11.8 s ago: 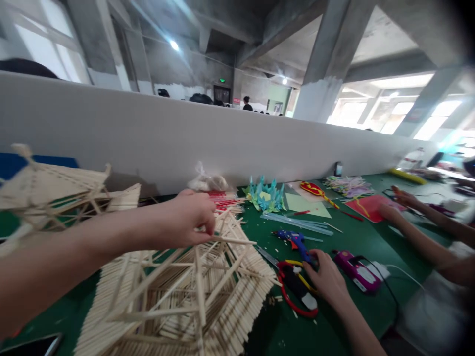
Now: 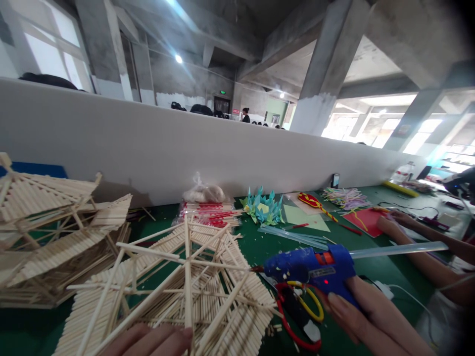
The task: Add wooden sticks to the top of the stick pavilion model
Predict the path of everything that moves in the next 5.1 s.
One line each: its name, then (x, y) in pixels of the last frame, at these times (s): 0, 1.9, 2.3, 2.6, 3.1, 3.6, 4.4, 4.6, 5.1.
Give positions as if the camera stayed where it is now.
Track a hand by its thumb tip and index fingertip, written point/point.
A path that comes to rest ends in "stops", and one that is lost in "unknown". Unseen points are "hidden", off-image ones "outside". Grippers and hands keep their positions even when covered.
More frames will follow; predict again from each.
thin wooden stick: (220, 266) (213, 274) (215, 252) (221, 252) (225, 264) (226, 266) (221, 266) (220, 267) (234, 270)

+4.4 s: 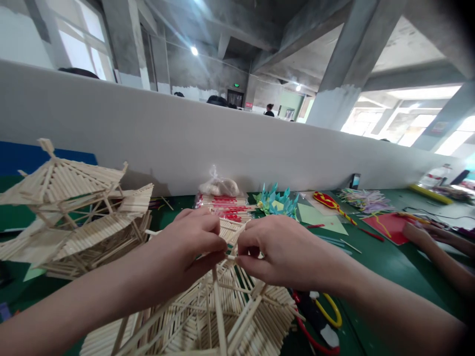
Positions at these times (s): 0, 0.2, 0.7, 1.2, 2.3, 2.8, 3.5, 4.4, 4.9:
thin wooden stick: (233, 258) (234, 258) (249, 262) (250, 262) (248, 262) (248, 262) (221, 257) (247, 262) (241, 260)
left hand: (224, 248)/(221, 265) (224, 248)/(219, 266) (228, 248)/(215, 267) (228, 250)/(213, 267) (229, 248)/(215, 264) (228, 251)/(226, 260) (212, 248)/(218, 256) (225, 254)/(227, 259) (230, 256)/(227, 270)
right hand: (249, 258)/(255, 270) (250, 257)/(253, 268) (277, 249)/(283, 259) (288, 261)/(285, 268) (289, 273)/(285, 279) (284, 263)/(277, 261) (233, 258)/(234, 269) (258, 237)/(261, 255) (265, 263)/(263, 275)

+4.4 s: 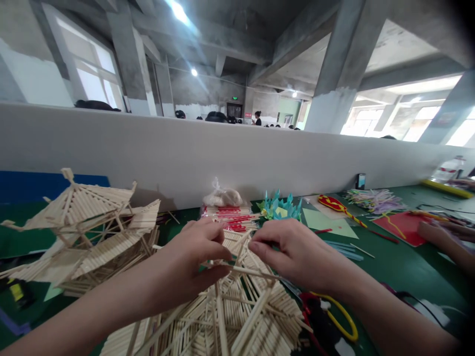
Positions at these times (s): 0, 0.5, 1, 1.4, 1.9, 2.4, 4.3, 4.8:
left hand: (225, 265)/(228, 270) (231, 266)/(229, 281) (230, 265)/(223, 281) (232, 264)/(228, 278) (232, 265)/(225, 280) (224, 261)/(230, 265) outside/(15, 323) unknown
right hand: (256, 246)/(260, 264) (264, 272)/(264, 284) (264, 272)/(265, 284) (272, 266)/(277, 285) (269, 273)/(266, 282) (256, 259)/(237, 263) (333, 206)/(347, 223) unknown

